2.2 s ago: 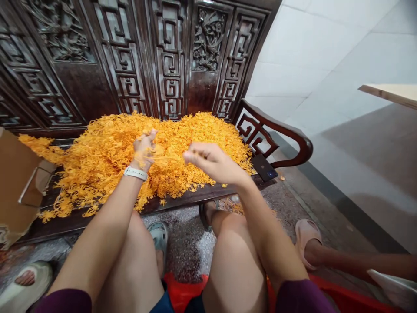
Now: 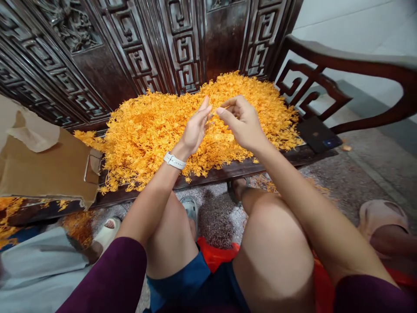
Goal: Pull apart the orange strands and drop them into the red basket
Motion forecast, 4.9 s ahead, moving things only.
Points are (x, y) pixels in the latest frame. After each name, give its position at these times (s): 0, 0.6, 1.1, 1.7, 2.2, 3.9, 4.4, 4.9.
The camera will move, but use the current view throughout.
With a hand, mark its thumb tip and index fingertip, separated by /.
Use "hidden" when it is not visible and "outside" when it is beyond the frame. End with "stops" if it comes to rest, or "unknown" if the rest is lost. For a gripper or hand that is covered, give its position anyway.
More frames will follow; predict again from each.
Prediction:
orange branching strand bunch: (210, 120) (180, 111) (193, 102) (204, 115) (200, 120) (176, 45) (224, 77) (227, 97)
left hand: (209, 105)/(216, 94) (185, 100)/(183, 89) (193, 105)/(190, 84) (205, 114)/(189, 88) (199, 108)/(196, 95) outside/(169, 38) (200, 37)/(198, 52) unknown
right hand: (216, 109)/(222, 111) (203, 149)/(208, 149) unknown

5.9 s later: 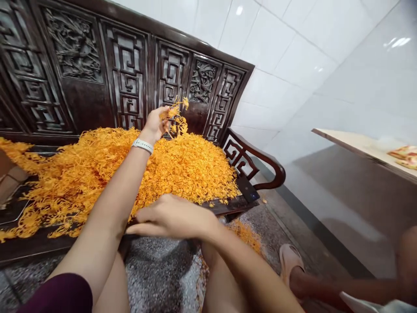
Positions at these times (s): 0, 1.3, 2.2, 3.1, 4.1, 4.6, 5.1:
orange branching strand bunch: (176, 117) (212, 155) (206, 158) (175, 116) (171, 123) (186, 142) (171, 124)
left hand: (171, 107)/(170, 112) (213, 158)/(211, 159) (216, 149)/(208, 155) (178, 98)/(174, 112) (170, 104)/(160, 117) (190, 132)/(176, 148) (172, 106)/(176, 110)
right hand: (133, 226)/(150, 227) (227, 147)/(215, 153) (214, 135)/(210, 154) (244, 145)/(227, 160) (200, 148)/(190, 158) (192, 150)/(198, 143) (207, 143)/(205, 151)

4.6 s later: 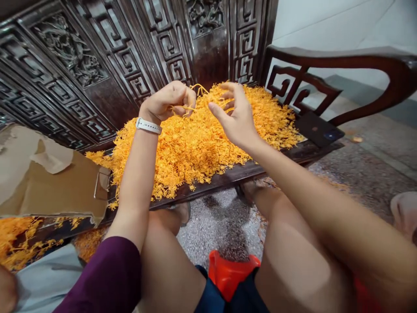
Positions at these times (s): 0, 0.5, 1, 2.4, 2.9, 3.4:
orange branching strand bunch: (194, 97) (175, 86) (154, 94) (177, 70) (166, 73) (158, 85)
left hand: (193, 80)/(186, 110) (165, 60)/(172, 62) (129, 83)/(136, 85) (158, 32)/(165, 38) (155, 32)/(166, 55) (131, 65)/(133, 67)
right hand: (208, 104)/(214, 93) (224, 85)/(225, 98) (193, 234)/(202, 237) (199, 115)/(203, 111) (191, 125)/(200, 127) (196, 153)/(195, 163)

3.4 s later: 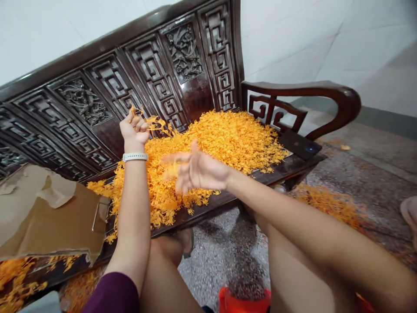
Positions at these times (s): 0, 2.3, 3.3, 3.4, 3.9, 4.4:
orange branching strand bunch: (151, 123) (128, 135) (139, 120) (139, 120) (142, 123) (137, 131)
left hand: (129, 111)/(130, 113) (113, 124)/(117, 128) (99, 99)/(103, 96) (107, 94)/(110, 91) (113, 104)/(115, 103) (114, 121)/(116, 123)
right hand: (180, 180)/(181, 189) (177, 154)/(180, 154) (175, 164)/(177, 157) (166, 162)/(170, 152) (156, 158)/(165, 162) (126, 173)/(128, 178)

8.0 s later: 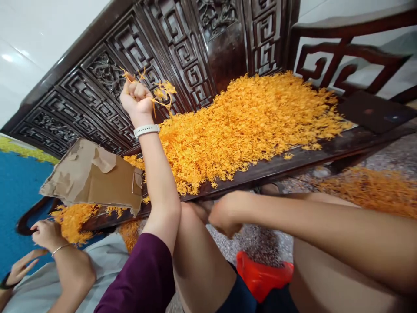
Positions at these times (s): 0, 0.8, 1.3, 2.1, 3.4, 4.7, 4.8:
orange branching strand bunch: hidden (179, 84) (193, 54) (325, 32) (244, 116) (255, 119) (262, 117)
right hand: (219, 248)/(223, 235) (209, 114)/(214, 126) (239, 86)/(234, 103) (345, 14)/(341, 41) (243, 91)/(244, 96) (270, 79)/(259, 102) (279, 68)/(276, 91)

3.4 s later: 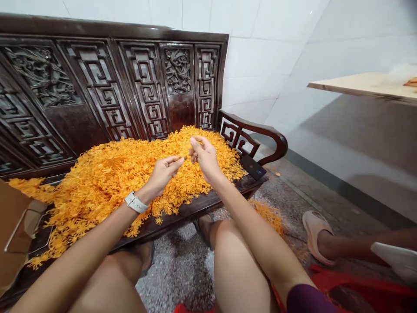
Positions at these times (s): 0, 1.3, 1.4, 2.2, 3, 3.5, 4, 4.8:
orange branching strand bunch: (190, 154) (197, 158) (201, 157) (224, 175) (219, 203) (213, 187) (215, 197) (211, 203)
left hand: (187, 158)/(184, 163) (195, 164)/(187, 165) (196, 167)/(188, 167) (223, 191)/(226, 192) (219, 200)/(219, 184) (218, 186)/(219, 173) (211, 186)/(223, 176) (238, 224)/(237, 234)
right hand: (190, 137)/(191, 139) (207, 134)/(200, 146) (212, 131)/(210, 142) (225, 125)/(230, 133) (206, 119)/(201, 127) (212, 183)/(211, 178) (225, 191)/(224, 184) (212, 203)/(206, 196)

